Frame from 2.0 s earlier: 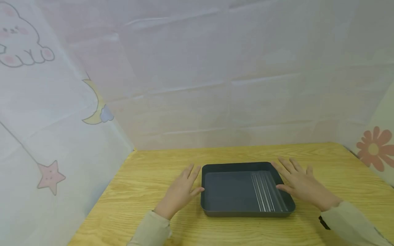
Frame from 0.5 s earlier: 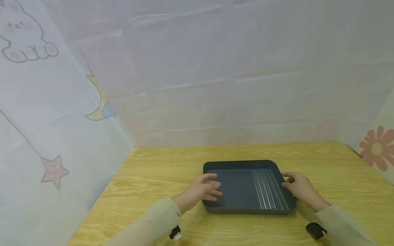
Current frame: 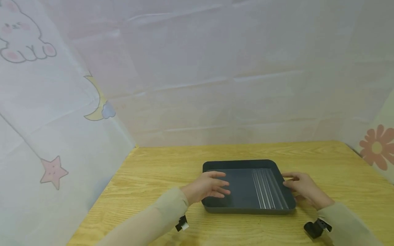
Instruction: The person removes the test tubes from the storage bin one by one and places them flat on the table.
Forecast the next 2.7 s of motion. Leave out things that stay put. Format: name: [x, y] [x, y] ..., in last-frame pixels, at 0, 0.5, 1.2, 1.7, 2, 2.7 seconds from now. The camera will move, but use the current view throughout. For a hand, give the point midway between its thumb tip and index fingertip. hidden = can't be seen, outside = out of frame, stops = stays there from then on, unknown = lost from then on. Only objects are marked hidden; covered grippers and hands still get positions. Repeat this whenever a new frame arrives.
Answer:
left hand: [231, 179] [233, 176] [242, 179] [248, 180] [252, 180] [255, 176]

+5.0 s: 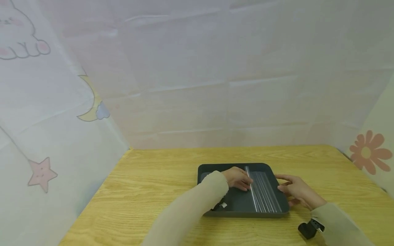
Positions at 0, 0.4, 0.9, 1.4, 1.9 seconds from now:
clear test tube: [252, 188] [248, 185] [242, 181] [235, 183] [229, 182]
left hand: [257, 180] [255, 173] [249, 168] [241, 170] [235, 168]

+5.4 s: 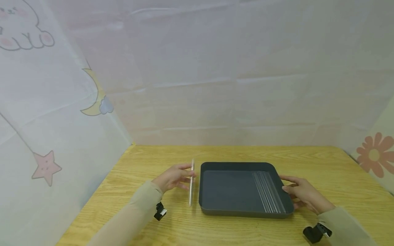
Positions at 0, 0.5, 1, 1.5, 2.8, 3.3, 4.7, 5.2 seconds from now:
clear test tube: [192, 182] [188, 185] [187, 187] [188, 189] [186, 189] [192, 191] stops
left hand: [197, 170] [194, 173] [193, 175] [193, 176] [191, 180] [188, 176] [208, 172] [216, 173]

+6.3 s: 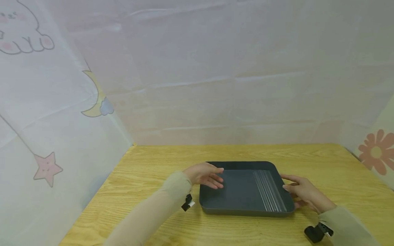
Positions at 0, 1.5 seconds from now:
left hand: [228, 172] [244, 172]

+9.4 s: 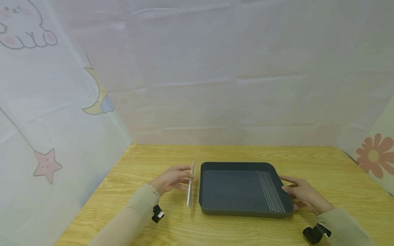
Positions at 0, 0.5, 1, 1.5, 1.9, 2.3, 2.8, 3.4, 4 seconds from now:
clear test tube: [191, 184] [185, 187] [181, 188] [180, 188] [180, 189] [179, 190] [179, 189] [183, 189] [183, 189]
left hand: [196, 173] [190, 175] [186, 176] [184, 177] [183, 179] [184, 179] [183, 179] [182, 175] [192, 170]

